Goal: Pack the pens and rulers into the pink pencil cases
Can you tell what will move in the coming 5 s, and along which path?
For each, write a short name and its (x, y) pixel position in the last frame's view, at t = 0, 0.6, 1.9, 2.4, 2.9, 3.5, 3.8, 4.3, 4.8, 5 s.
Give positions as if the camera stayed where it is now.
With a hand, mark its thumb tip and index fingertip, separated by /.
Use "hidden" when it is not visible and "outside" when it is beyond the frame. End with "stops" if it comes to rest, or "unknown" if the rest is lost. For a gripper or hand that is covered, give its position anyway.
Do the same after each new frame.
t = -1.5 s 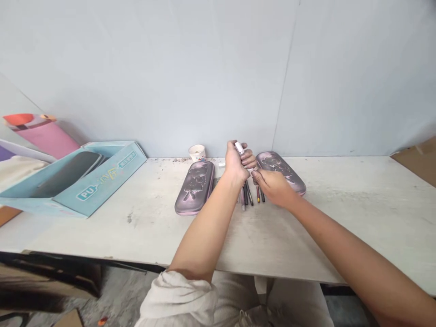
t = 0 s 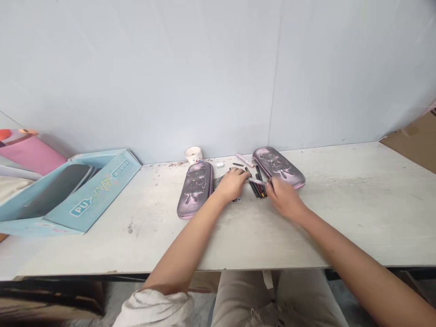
pink-purple embossed pencil case: (279, 168) (279, 168) (279, 168) (279, 168) (279, 168) (279, 168) (279, 168) (279, 168) (263, 173) (264, 175)
slim pale pink pen: (258, 182) (275, 179) (266, 177) (267, 179) (273, 174) (264, 177) (263, 178) hidden hidden hidden
left hand: (248, 181)/(253, 178) (262, 183)/(260, 190) (254, 181)/(255, 183) (253, 182)/(253, 184) (240, 175)/(241, 171) (251, 183)/(254, 180) (251, 182)/(254, 180) (251, 174)/(248, 168) (205, 179)/(191, 186) (203, 171)/(201, 179)
right hand: (268, 184)/(268, 189) (288, 176)/(286, 175) (278, 177)/(276, 175) (283, 174)/(281, 176) (283, 177)/(279, 173) (282, 177)/(281, 179) (281, 178)/(280, 179) (267, 185)/(269, 179) (263, 188)/(263, 175) (274, 182)/(272, 171)

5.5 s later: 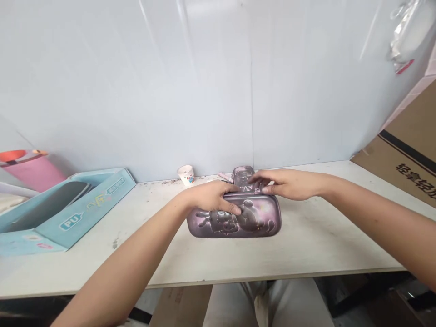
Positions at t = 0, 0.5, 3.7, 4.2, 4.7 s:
pink-purple embossed pencil case: (234, 215) (236, 205) (301, 173) (300, 165) (299, 157)
bunch of pens and rulers: hidden hidden (292, 188) (307, 186) (307, 186)
left hand: (241, 213)/(243, 201) (249, 201)/(242, 189) (289, 180)/(289, 175) (311, 167)/(313, 169) (282, 154)/(287, 158)
right hand: (264, 188)/(251, 186) (280, 173)/(275, 177) (303, 177)/(297, 163) unknown

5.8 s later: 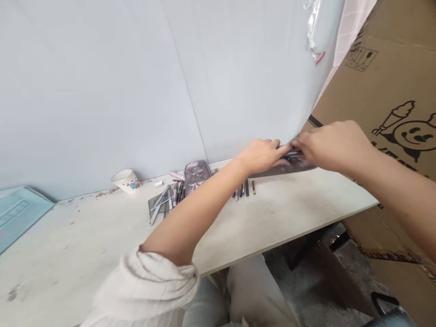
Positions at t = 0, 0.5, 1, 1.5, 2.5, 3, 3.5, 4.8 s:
pink-purple embossed pencil case: (286, 163) (281, 172) (273, 175) stops
thick pink marker: hidden hidden (230, 182) (230, 182) (220, 156) hidden hidden (217, 197)
black pen: hidden hidden hidden hidden (238, 182) (229, 199) (232, 192) (234, 190)
bunch of pens and rulers: (243, 189) (243, 189) (227, 187) (232, 186) (243, 185) stops
left hand: (290, 164)/(290, 145) (248, 160)/(244, 157) (236, 168)/(232, 166) (238, 167)/(237, 163) (217, 148)/(223, 153) (226, 159)/(229, 159) (236, 181)/(239, 175) (241, 172)/(243, 175)
right hand: (299, 141)/(309, 147) (286, 168)/(287, 170) (229, 193)/(232, 181) (236, 186)/(243, 179) (237, 189)/(244, 193) (234, 205)/(242, 206) (246, 189)/(246, 185) (257, 165)/(258, 166)

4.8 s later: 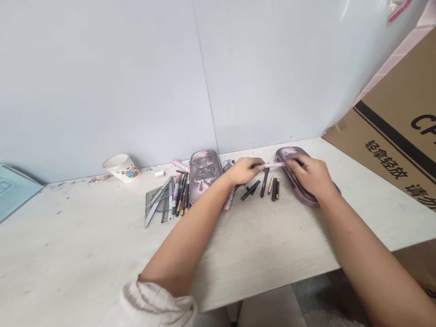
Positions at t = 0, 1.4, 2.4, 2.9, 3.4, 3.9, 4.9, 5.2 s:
slim pale pink pen: (274, 164) (277, 162) (280, 157) (284, 155) (278, 161) (276, 164) stops
left hand: (263, 168)/(264, 172) (264, 167)/(264, 167) (255, 162)/(255, 165) (250, 156)/(249, 155) (262, 167)/(262, 174) (263, 168)/(261, 169) (259, 164)/(258, 164) (266, 156)/(262, 160)
right hand: (287, 162)/(285, 163) (291, 162)/(287, 159) (299, 157)/(293, 155) (296, 159)/(290, 155) (298, 161)/(290, 159) (294, 159)/(293, 170) (295, 159)/(289, 168) (285, 164)/(288, 176)

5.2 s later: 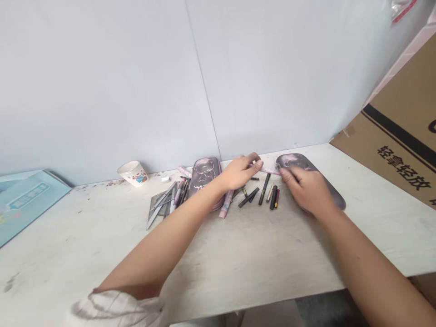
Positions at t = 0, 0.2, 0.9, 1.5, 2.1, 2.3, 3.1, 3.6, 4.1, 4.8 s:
pink-purple embossed pencil case: (310, 179) (310, 179) (303, 186) (276, 179) stops
pink-purple embossed pencil case: (205, 177) (205, 177) (202, 183) (228, 186) (226, 201) (217, 201) (177, 176) (184, 180) (184, 180) (203, 182)
slim pale pink pen: (270, 170) (274, 177) (256, 186) hidden hidden hidden hidden hidden hidden hidden
thick pink marker: (226, 203) (226, 203) (226, 203) (262, 214) hidden hidden (231, 199) stops
bunch of pens and rulers: (262, 192) (262, 192) (262, 192) (258, 200) (234, 210) stops
left hand: (263, 164)/(261, 167) (279, 170)/(270, 173) (222, 198)/(218, 181) (261, 203)/(252, 183) (228, 207)/(217, 186) (220, 209)/(215, 190) (178, 196)/(169, 177) (185, 198)/(184, 180) (185, 198)/(188, 181) (186, 199)/(183, 183)
right hand: (281, 172)/(287, 184) (268, 185)/(280, 192) (303, 209)/(304, 192) (265, 224)/(264, 200) (241, 208)/(246, 197) (226, 209)/(234, 198) (226, 190)/(225, 181) (210, 193)/(223, 188) (220, 192)/(219, 190) (237, 176)/(235, 177)

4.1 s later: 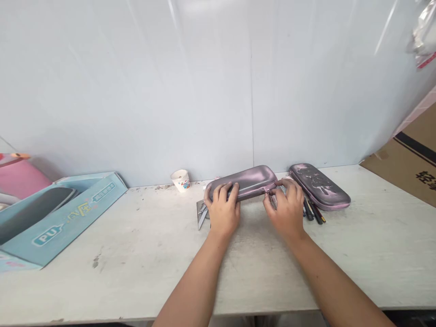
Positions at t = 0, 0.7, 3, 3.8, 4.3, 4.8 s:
pink-purple embossed pencil case: (242, 184) (258, 187) (248, 202) (283, 204) stops
bunch of pens and rulers: (310, 206) (310, 206) (310, 206) (314, 196) (317, 207) (317, 207)
left hand: (237, 201)/(240, 186) (242, 201)/(239, 187) (232, 190)/(233, 187) (248, 208)/(246, 200) (212, 204)/(212, 196) (213, 206)/(214, 193)
right hand: (270, 197)/(268, 195) (284, 185)/(280, 185) (274, 211)/(274, 212) (318, 208)/(317, 205) (240, 193)/(241, 190) (225, 181)/(229, 178)

